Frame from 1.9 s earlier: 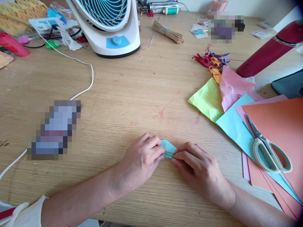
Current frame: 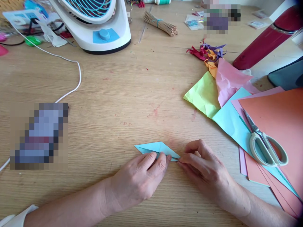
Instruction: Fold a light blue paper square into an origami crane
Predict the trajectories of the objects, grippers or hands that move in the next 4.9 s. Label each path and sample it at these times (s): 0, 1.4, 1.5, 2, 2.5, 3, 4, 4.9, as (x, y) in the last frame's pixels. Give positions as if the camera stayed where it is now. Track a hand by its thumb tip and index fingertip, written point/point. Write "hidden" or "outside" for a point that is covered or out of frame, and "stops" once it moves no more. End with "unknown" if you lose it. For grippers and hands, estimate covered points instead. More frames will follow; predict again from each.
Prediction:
light blue folded origami paper: (159, 149) (168, 151) (171, 153) (173, 154) stops
left hand: (160, 171)/(170, 159) (164, 157)/(162, 165) (165, 156)/(163, 164) (166, 156)/(165, 162) (165, 156)/(166, 162) (167, 156)/(166, 161) stops
right hand: (185, 162)/(181, 166) (183, 162)/(180, 167) (183, 161)/(180, 166) (184, 160)/(180, 165) (185, 160)/(181, 164) (194, 181)/(177, 165) (192, 179)/(179, 165) (192, 178)/(180, 163)

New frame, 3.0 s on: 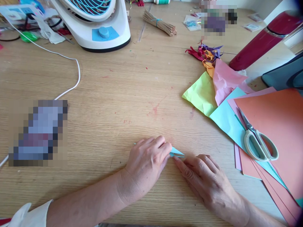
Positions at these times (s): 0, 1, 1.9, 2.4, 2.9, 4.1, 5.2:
light blue folded origami paper: (174, 152) (175, 151) (174, 152) (169, 149) (161, 146) (160, 147) (158, 147)
left hand: (167, 153)/(166, 157) (168, 152)/(165, 157) (169, 153)/(165, 157) (163, 154)/(164, 158) (156, 165)/(166, 154) (155, 173)/(163, 157) (154, 171)/(165, 156)
right hand: (192, 176)/(176, 160) (190, 174)/(177, 160) (190, 173)/(179, 159) (188, 173)/(176, 159) (190, 173)/(176, 158) (190, 176)/(173, 162) (188, 176)/(168, 160)

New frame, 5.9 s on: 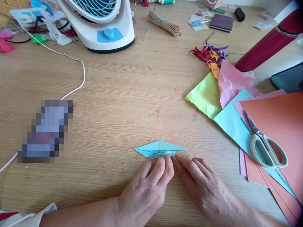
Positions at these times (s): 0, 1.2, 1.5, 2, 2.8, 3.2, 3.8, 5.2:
light blue folded origami paper: (160, 149) (160, 147) (168, 153) (167, 136) (162, 125) (162, 127) (162, 122) (163, 120)
left hand: (164, 174)/(169, 159) (159, 169)/(167, 158) (160, 156)/(163, 154) (180, 143)/(172, 134) (175, 117)/(165, 121) (174, 115)/(165, 121) (172, 116)/(165, 120) (168, 119)/(166, 122)
right hand: (189, 180)/(170, 161) (184, 173)/(171, 163) (182, 167)/(172, 163) (194, 144)/(193, 136) (165, 123)/(168, 127) stops

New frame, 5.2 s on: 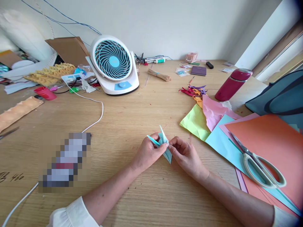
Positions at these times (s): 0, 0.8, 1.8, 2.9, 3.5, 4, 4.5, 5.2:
left hand: (167, 143)/(166, 146) (166, 146)/(163, 148) (168, 143)/(162, 146) (168, 145)/(162, 147) (165, 151)/(163, 148) (163, 148)/(162, 146) (163, 149)/(161, 147) (165, 151)/(163, 148)

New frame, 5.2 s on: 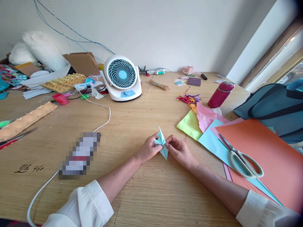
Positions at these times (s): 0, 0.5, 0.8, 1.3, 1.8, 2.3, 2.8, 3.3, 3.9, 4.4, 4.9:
left hand: (163, 147)/(162, 145) (166, 142)/(161, 144) (167, 142)/(161, 143) (167, 140)/(164, 140) (167, 139)/(163, 142) (165, 138)/(161, 144) (166, 141)/(162, 145) (168, 144)/(162, 148) (166, 147)/(160, 149) stops
right hand: (165, 143)/(167, 147) (165, 143)/(166, 146) (164, 142)/(166, 146) (167, 139)/(169, 143) (167, 140)/(167, 143) (166, 140)/(168, 144) (165, 142)/(169, 148) (167, 140)/(170, 144) (168, 140)/(172, 143) (170, 138)/(173, 143) (171, 137)/(174, 142)

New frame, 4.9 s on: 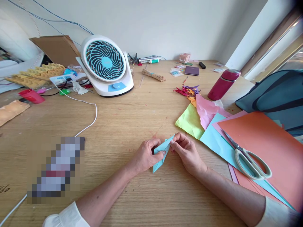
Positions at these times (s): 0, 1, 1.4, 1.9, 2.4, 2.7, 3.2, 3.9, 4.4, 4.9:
light blue folded origami paper: (162, 152) (163, 155) (162, 156) (162, 157) (161, 146) (161, 145) (158, 143) (157, 143) (156, 138) (155, 161)
left hand: (163, 153)/(159, 155) (163, 155)/(156, 155) (163, 156)/(157, 157) (163, 158)/(156, 158) (165, 145)/(163, 148) (164, 144)/(160, 148) (162, 142)/(157, 146) (162, 141)/(157, 145) (160, 138)/(156, 145) (155, 161)/(150, 163)
right hand: (170, 140)/(173, 145) (172, 138)/(175, 143) (172, 137)/(173, 142) (173, 137)/(176, 144) (164, 147)/(167, 153) (162, 149)/(167, 156) (160, 152)/(166, 158) (161, 151)/(165, 156) (157, 159)/(167, 163) (169, 155)/(174, 158)

